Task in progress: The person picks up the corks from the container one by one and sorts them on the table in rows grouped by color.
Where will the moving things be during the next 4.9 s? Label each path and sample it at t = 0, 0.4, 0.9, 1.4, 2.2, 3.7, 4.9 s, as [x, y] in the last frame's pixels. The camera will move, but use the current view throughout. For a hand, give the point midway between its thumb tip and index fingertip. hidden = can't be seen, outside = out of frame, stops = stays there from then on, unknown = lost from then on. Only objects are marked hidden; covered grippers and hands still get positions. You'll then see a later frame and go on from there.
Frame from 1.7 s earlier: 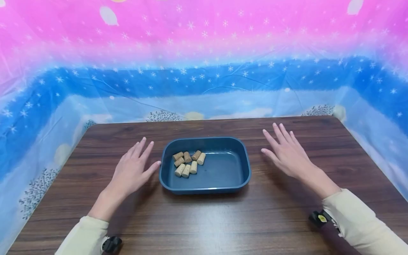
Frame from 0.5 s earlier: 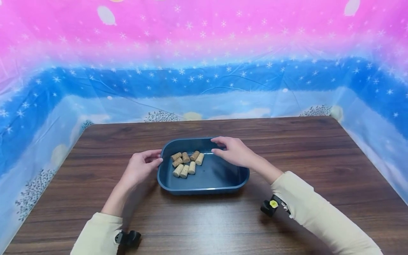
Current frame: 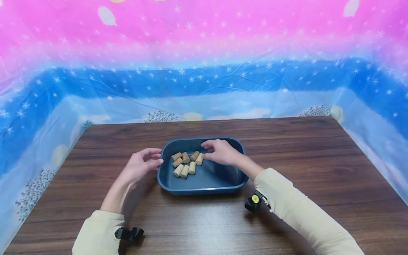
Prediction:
light beige cork: [200, 159] [200, 159] [200, 159] [201, 155] [206, 150] [250, 142] [251, 145]
right hand: [198, 150] [195, 155] [196, 156] [197, 153] [201, 149] [243, 141] [245, 144]

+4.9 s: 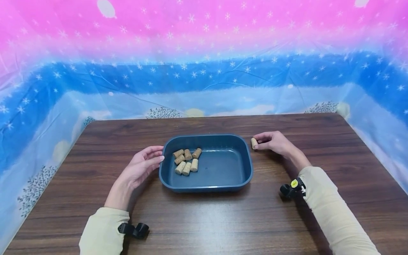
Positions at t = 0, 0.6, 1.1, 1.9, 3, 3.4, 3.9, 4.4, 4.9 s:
right hand: [248, 142] [248, 142] [248, 143] [253, 134] [210, 141] [198, 150] [192, 156] [190, 160] [189, 162]

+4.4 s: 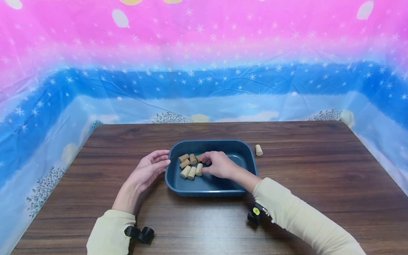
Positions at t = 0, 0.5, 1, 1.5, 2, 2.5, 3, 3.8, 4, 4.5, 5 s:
light beige cork: [199, 169] [199, 170] [201, 171] [199, 172] [201, 171] [204, 162] [215, 150] [244, 138] [250, 137] [265, 140] [269, 147]
right hand: [195, 164] [194, 166] [194, 166] [194, 169] [197, 169] [199, 160] [210, 149] [237, 137] [244, 136] [257, 139] [262, 145]

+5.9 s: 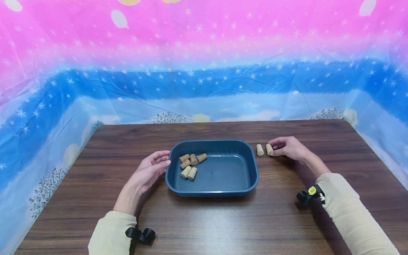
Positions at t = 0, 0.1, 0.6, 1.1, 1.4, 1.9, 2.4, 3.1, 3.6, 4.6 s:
right hand: [262, 148] [262, 148] [262, 147] [264, 141] [258, 137] [239, 141] [218, 151] [193, 163] [188, 170] [191, 172]

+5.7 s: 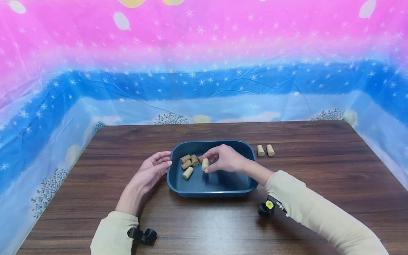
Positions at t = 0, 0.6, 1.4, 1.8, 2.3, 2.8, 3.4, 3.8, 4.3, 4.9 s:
light beige cork: [205, 165] [220, 153] [242, 148] [253, 145] [266, 143] [276, 141] [283, 148] stops
right hand: [200, 162] [215, 152] [235, 148] [246, 145] [258, 141] [269, 139] [275, 146] stops

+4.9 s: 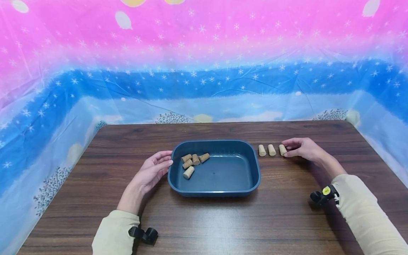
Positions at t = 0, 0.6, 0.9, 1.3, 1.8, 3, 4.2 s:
right hand: [275, 148] [278, 138] [270, 133] [246, 137] [221, 146] [185, 168] [189, 165]

